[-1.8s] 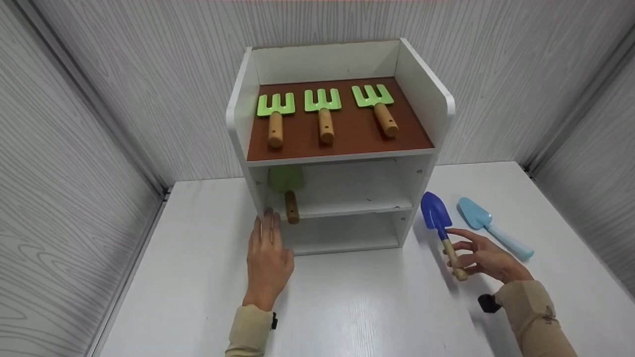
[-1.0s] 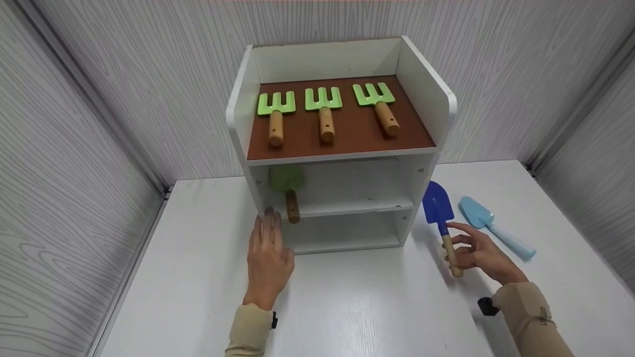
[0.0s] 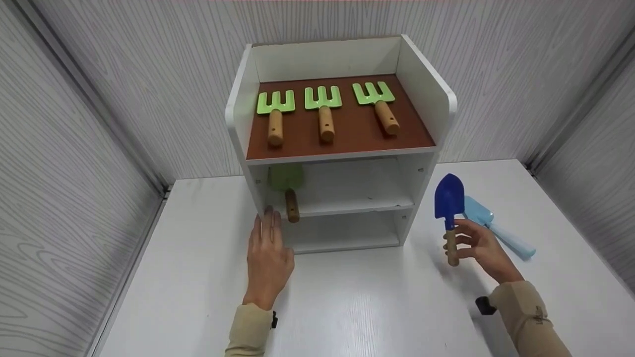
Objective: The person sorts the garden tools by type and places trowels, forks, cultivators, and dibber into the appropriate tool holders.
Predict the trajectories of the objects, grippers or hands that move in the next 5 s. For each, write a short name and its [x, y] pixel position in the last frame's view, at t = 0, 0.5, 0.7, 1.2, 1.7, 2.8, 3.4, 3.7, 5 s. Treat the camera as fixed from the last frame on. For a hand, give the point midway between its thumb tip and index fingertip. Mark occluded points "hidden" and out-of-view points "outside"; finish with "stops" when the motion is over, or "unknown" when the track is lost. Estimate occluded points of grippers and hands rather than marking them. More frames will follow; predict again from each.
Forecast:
dark blue trowel with wooden handle: [449, 218] [441, 220] [437, 220] [426, 220] [410, 215] [383, 202] [371, 196] [364, 192] [337, 186]
right hand: [442, 233] [435, 234] [434, 235] [425, 234] [414, 229] [387, 217] [373, 208] [366, 203] [334, 194]

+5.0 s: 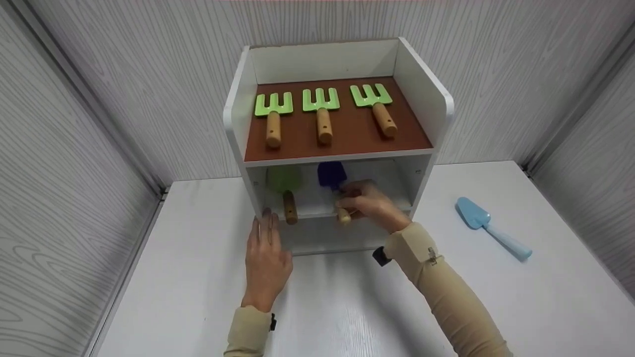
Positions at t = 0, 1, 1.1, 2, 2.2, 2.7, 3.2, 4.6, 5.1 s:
right hand: [332, 196] [350, 195] [359, 201] [412, 217] [424, 215] [445, 216] [465, 211] unknown

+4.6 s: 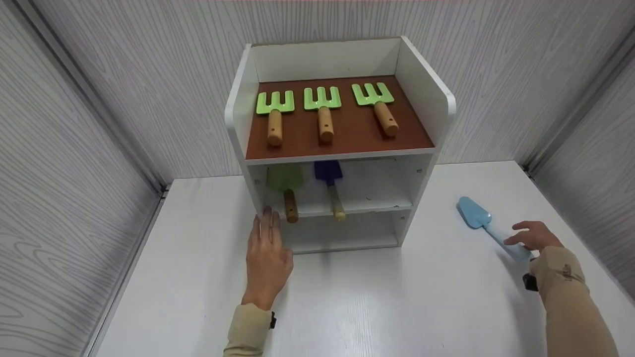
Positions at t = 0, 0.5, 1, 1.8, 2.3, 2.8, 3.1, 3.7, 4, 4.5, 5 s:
light blue plastic trowel: [490, 228] [489, 228] [488, 228] [483, 225] [471, 223] [459, 225] [453, 230] [446, 236] [441, 238] [444, 244] [428, 242]

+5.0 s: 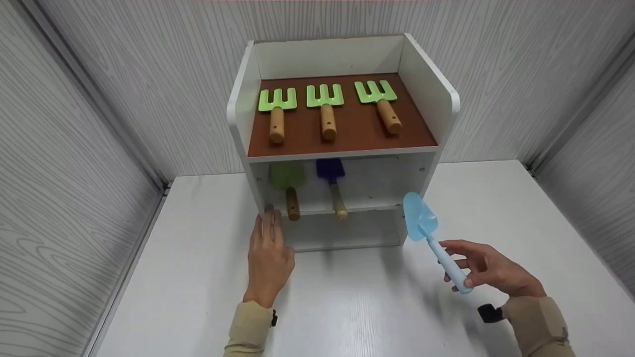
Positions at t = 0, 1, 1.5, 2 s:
light blue plastic trowel: [433, 241] [397, 204] [389, 193] [377, 182]
right hand: [445, 258] [407, 225] [396, 208] [384, 186]

